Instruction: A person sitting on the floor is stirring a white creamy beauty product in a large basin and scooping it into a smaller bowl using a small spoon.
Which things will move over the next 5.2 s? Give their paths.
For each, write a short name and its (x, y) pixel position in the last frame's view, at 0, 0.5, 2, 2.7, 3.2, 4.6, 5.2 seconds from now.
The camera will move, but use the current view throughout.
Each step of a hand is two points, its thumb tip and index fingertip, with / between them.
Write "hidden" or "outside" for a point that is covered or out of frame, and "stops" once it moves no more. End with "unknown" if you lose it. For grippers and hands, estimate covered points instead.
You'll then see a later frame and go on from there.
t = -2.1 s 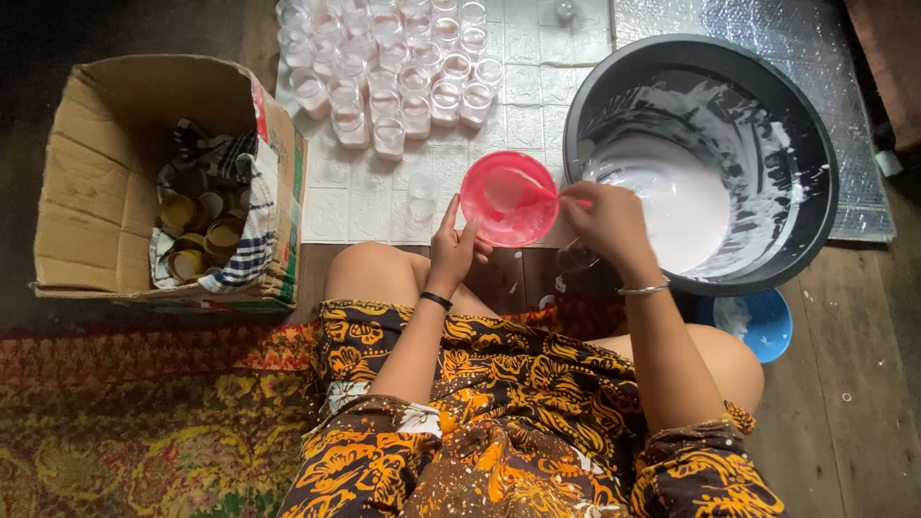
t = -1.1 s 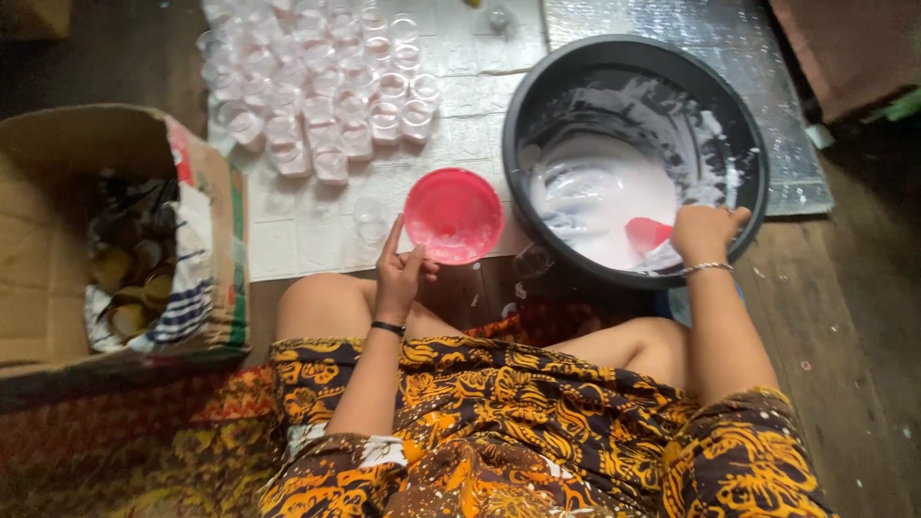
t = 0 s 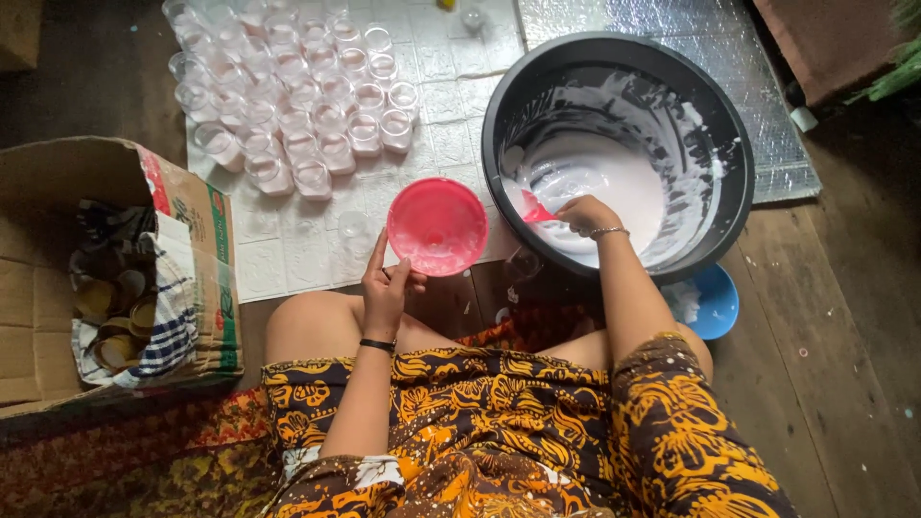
pink plastic spoon: (532, 207) (525, 172) (526, 181) (527, 177) (449, 215) stops
right hand: (560, 214)/(560, 213) (550, 190)/(546, 189) (574, 211)/(566, 207) (574, 211)/(565, 206) (505, 234)/(498, 227) (488, 236)/(478, 226) (491, 236)/(479, 227)

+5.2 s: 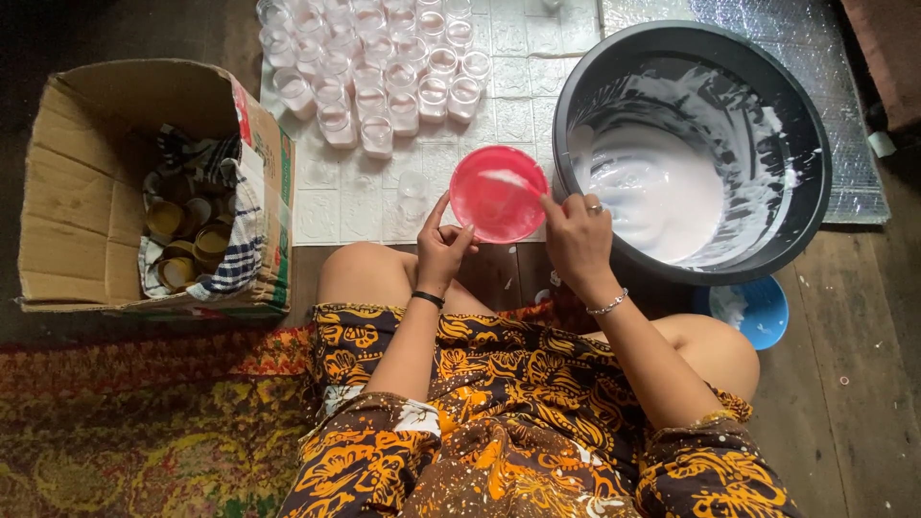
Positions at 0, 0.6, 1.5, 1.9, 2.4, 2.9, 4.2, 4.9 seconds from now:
pink plastic spoon: (512, 183) (512, 179) (509, 203) (518, 183) (519, 181) (506, 178) (510, 176) (520, 184)
right hand: (554, 211)/(545, 200) (552, 203)/(543, 190) (542, 224)/(544, 225) (547, 218)/(546, 215) (548, 215)/(547, 214) (545, 183)/(541, 184) (551, 191)/(551, 193) (554, 216)/(555, 216)

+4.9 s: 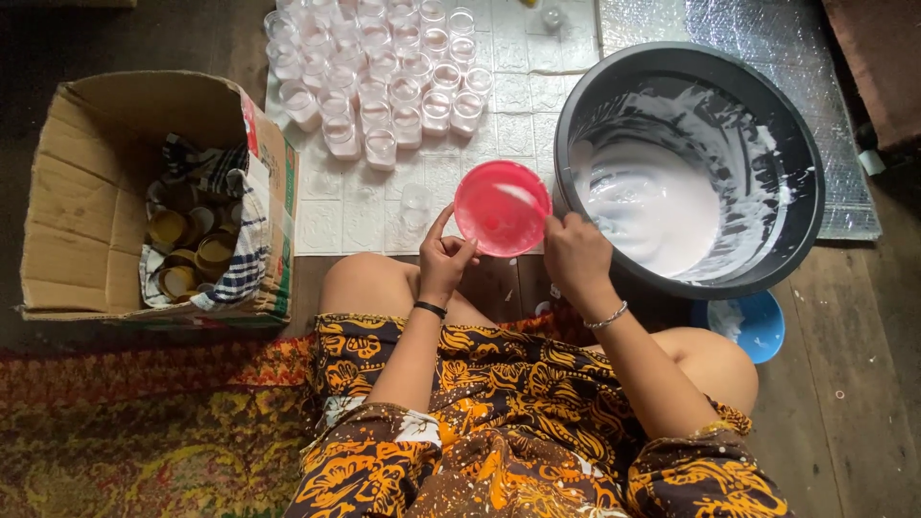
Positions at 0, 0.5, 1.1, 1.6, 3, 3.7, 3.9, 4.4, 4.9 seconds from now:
pink plastic spoon: (521, 199) (511, 204) (522, 212) (591, 164) (583, 205) (590, 165) (601, 157) (621, 135) (619, 140)
right hand: (554, 231)/(555, 231) (541, 233)/(544, 234) (571, 229)/(567, 230) (649, 199)/(641, 198) (610, 225)/(605, 230) (602, 186)/(599, 196) (610, 180)/(606, 188) (632, 168)/(625, 172) (644, 183)/(636, 181)

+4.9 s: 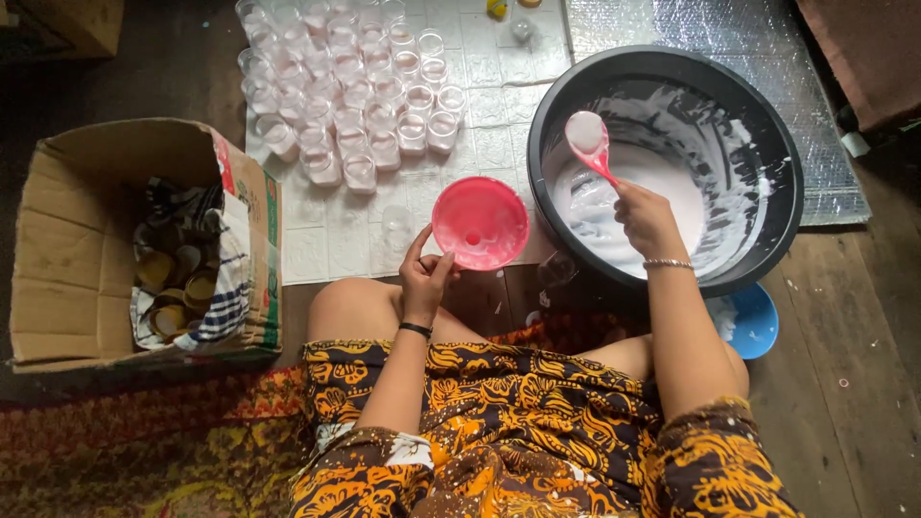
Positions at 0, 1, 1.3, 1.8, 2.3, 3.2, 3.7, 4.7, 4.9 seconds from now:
pink plastic spoon: (591, 144) (575, 169) (520, 195) (500, 210) (496, 205) (492, 218) (488, 214) (489, 224) (487, 226)
right hand: (619, 184)/(613, 183) (618, 217)/(610, 209) (572, 235)/(565, 224) (541, 244)/(536, 230) (537, 244)/(527, 223) (532, 248)/(525, 235) (537, 243)/(523, 228) (530, 261)/(520, 247) (526, 267)/(517, 251)

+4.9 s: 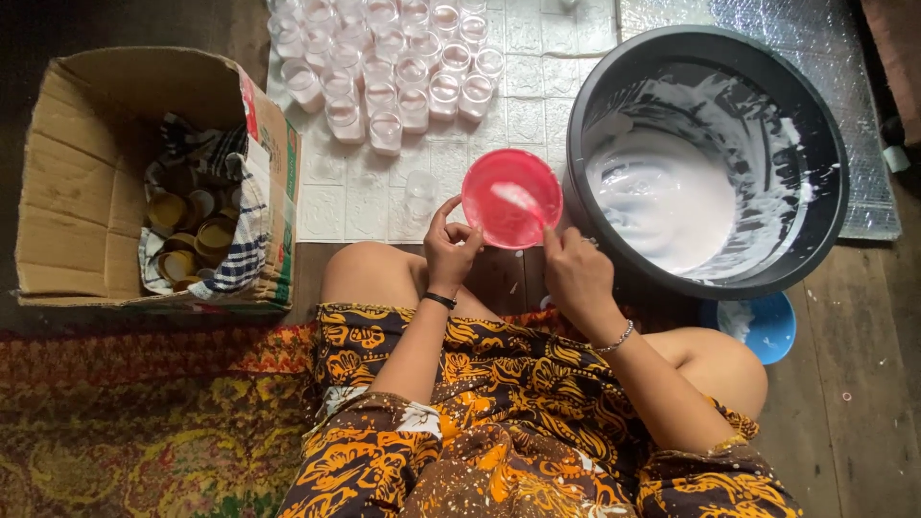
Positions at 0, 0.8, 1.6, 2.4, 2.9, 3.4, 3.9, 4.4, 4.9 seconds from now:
right hand: (555, 247)/(547, 230) (543, 260)/(537, 244) (562, 213)/(545, 199) (558, 225)/(553, 216) (528, 220)/(527, 223) (538, 228)/(540, 227) (552, 223)/(550, 221) stops

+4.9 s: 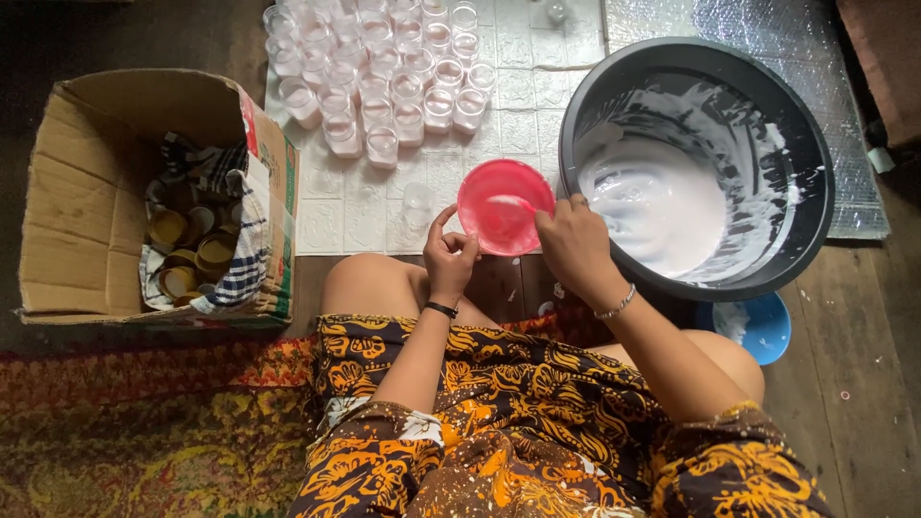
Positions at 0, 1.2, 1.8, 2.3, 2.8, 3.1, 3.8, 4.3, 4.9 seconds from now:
pink plastic spoon: (514, 206) (502, 209) (504, 211) (505, 213) (502, 217) (504, 200) (510, 204) (536, 201) (664, 187)
right hand: (549, 227)/(548, 222) (526, 206)/(524, 206) (498, 180)/(497, 183) (508, 168)/(507, 170) (532, 165)/(533, 166) (525, 181)/(544, 175) (552, 199)/(560, 201) (605, 213)/(603, 237) (719, 219)/(713, 244)

